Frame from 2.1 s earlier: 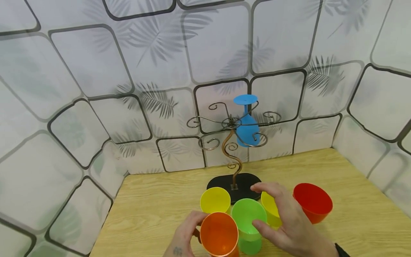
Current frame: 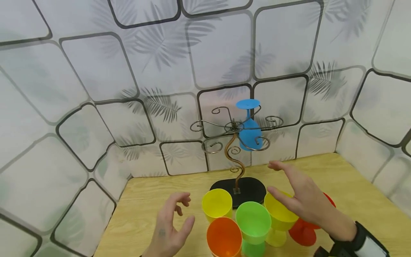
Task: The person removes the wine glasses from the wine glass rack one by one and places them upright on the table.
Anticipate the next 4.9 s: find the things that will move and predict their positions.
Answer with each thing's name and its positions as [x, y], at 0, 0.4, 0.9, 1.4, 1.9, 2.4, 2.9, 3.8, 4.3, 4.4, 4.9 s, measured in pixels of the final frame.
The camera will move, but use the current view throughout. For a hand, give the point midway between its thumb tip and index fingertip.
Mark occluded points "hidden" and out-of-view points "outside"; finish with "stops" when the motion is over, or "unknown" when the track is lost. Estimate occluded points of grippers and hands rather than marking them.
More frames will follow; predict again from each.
left hand: [192, 203] [196, 179] [200, 165] [202, 163] [205, 165] [203, 167] [202, 167] [200, 171] stops
right hand: [268, 176] [270, 159] [264, 147] [263, 139] [253, 132] [249, 130] [251, 129] [251, 130] [245, 129] [244, 129] [252, 126]

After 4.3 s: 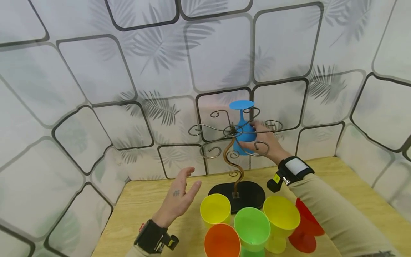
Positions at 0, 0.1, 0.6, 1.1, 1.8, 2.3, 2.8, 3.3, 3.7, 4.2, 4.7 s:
blue plastic wine glass: [244, 133] [242, 132] [250, 130] [260, 130] [274, 133] [283, 138] [287, 147] [284, 157] [281, 164] [274, 183] [271, 191]
left hand: [198, 175] [198, 174] [196, 175] [197, 175] [203, 179] [207, 183] [216, 189] [230, 191] [239, 182] [261, 186] [270, 189]
right hand: [244, 132] [244, 132] [251, 130] [261, 130] [275, 133] [285, 138] [288, 148] [284, 157] [281, 165] [271, 181] [270, 187]

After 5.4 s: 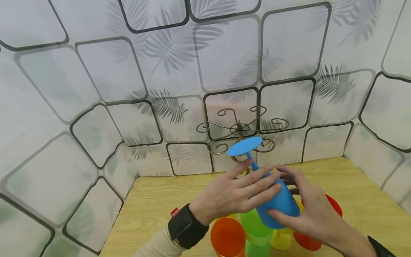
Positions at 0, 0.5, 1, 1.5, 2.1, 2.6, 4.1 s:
blue plastic wine glass: [271, 193] [270, 196] [267, 198] [268, 202] [270, 208] [279, 218] [310, 240]
left hand: [269, 186] [265, 188] [259, 190] [256, 194] [257, 200] [265, 210] [246, 215]
right hand: [271, 189] [275, 190] [302, 179] [288, 193] [282, 208] [292, 219] [325, 239]

